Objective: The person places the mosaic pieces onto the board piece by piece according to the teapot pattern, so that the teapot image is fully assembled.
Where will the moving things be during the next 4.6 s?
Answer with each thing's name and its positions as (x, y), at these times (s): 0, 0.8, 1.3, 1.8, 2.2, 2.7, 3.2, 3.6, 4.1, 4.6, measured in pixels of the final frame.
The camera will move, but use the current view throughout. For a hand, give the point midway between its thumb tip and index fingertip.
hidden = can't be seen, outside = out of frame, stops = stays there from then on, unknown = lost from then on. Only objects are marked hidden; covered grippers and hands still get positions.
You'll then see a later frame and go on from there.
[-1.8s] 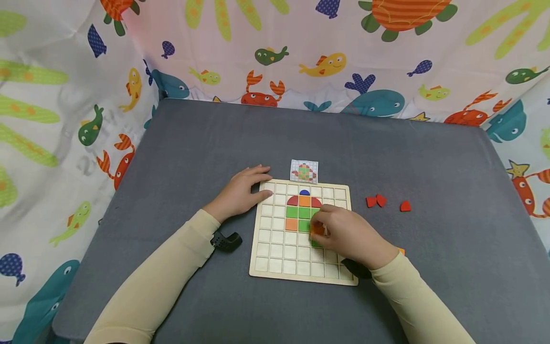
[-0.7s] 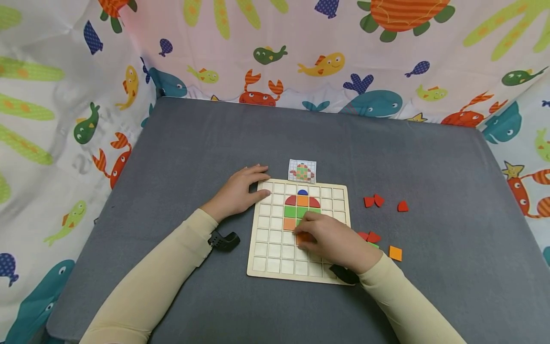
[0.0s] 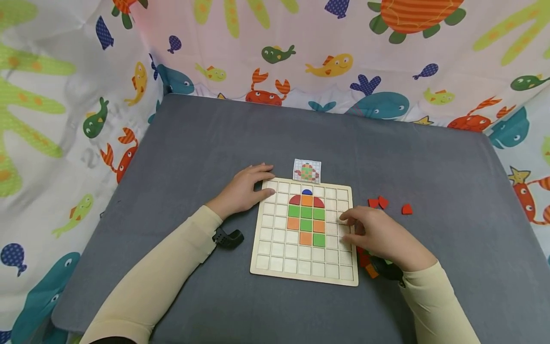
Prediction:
green square tile: (378, 249) (375, 249) (375, 249) (376, 250) (369, 245) (334, 235) (310, 231) (296, 234) (292, 235) (292, 236)
right hand: (342, 230) (372, 249) (372, 249) (373, 250) (366, 246) (335, 237) (308, 234) (296, 237) stops

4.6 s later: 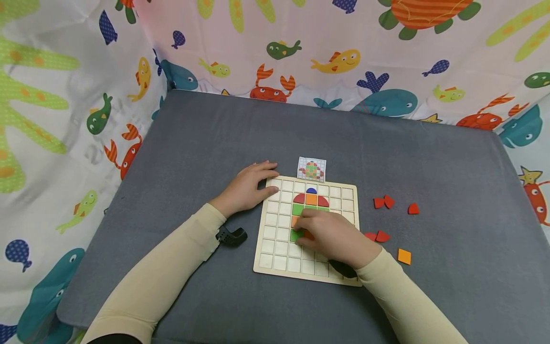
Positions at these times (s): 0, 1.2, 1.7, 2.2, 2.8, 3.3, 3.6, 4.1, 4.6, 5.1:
orange square tile: (379, 271) (379, 271) (379, 270) (376, 272) (362, 265) (336, 256) (326, 254) stops
right hand: (298, 238) (373, 242) (377, 269) (373, 274) (362, 267) (337, 258) (326, 256) (321, 257) (329, 253) (360, 244)

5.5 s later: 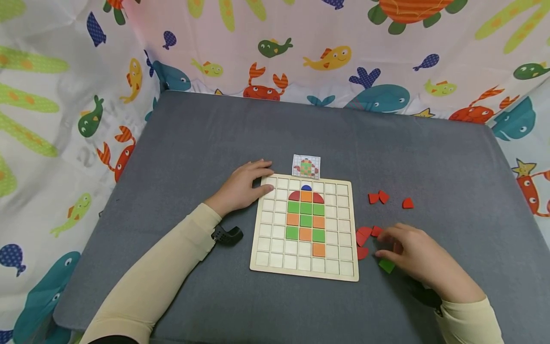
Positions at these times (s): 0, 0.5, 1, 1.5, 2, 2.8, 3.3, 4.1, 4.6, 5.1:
green square tile: (387, 265) (387, 264) (372, 256) (336, 248) (306, 248) stops
orange square tile: (400, 250) (400, 250) (400, 250) (400, 250) (400, 250) (400, 250) (399, 250) (398, 250) (377, 250) (362, 246)
right hand: (375, 248) (381, 266) (368, 256) (335, 250) (306, 249) (322, 240) (364, 230) (391, 252) (373, 251) (360, 248)

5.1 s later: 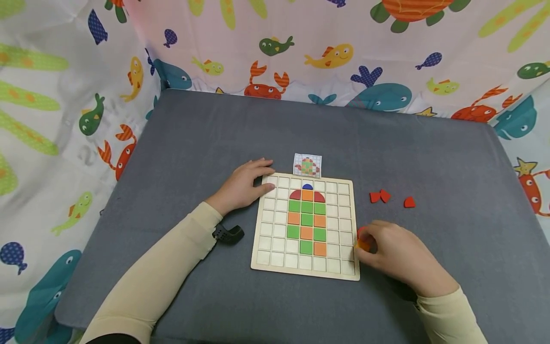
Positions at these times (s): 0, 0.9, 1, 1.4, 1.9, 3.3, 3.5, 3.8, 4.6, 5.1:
orange square tile: (363, 246) (299, 244) (296, 244) stops
red quarter-circle tile: (375, 197) (375, 197) (375, 197) (375, 197) (375, 197) (369, 196) (364, 197) (363, 196) (336, 208) (332, 210)
right hand: (362, 248) (301, 246) (298, 247) (293, 247) (299, 243) (367, 199) (365, 199) (361, 197) (335, 212) (329, 212)

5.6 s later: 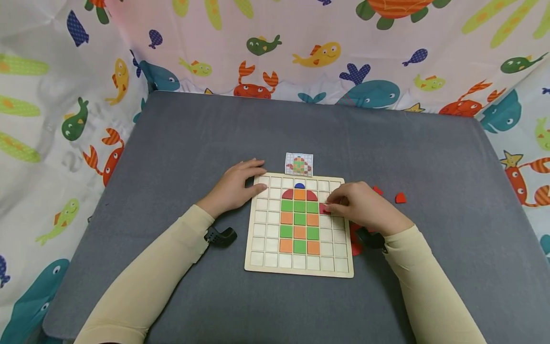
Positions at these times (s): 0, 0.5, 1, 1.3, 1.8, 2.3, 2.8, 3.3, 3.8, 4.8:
red quarter-circle tile: (378, 191) (375, 190) (371, 190) (367, 190) (348, 204) (335, 219) stops
red quarter-circle tile: (370, 228) (370, 228) (370, 228) (370, 228) (370, 228) hidden hidden hidden (368, 226) (341, 231)
right hand: (329, 207) (370, 191) (368, 189) (365, 189) (347, 207) (336, 221) (334, 223) (355, 218) (366, 227) (343, 234)

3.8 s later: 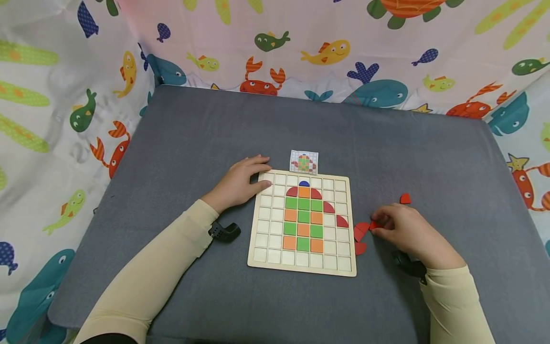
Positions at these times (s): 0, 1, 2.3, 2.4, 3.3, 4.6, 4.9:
red quarter-circle tile: (373, 226) (347, 230) (341, 234) (341, 234) (342, 234) hidden hidden
red quarter-circle tile: (363, 227) hidden hidden hidden (362, 226) (333, 247) (330, 249)
right hand: (372, 227) (349, 233) (344, 235) (345, 234) (361, 224) (334, 250) (334, 253)

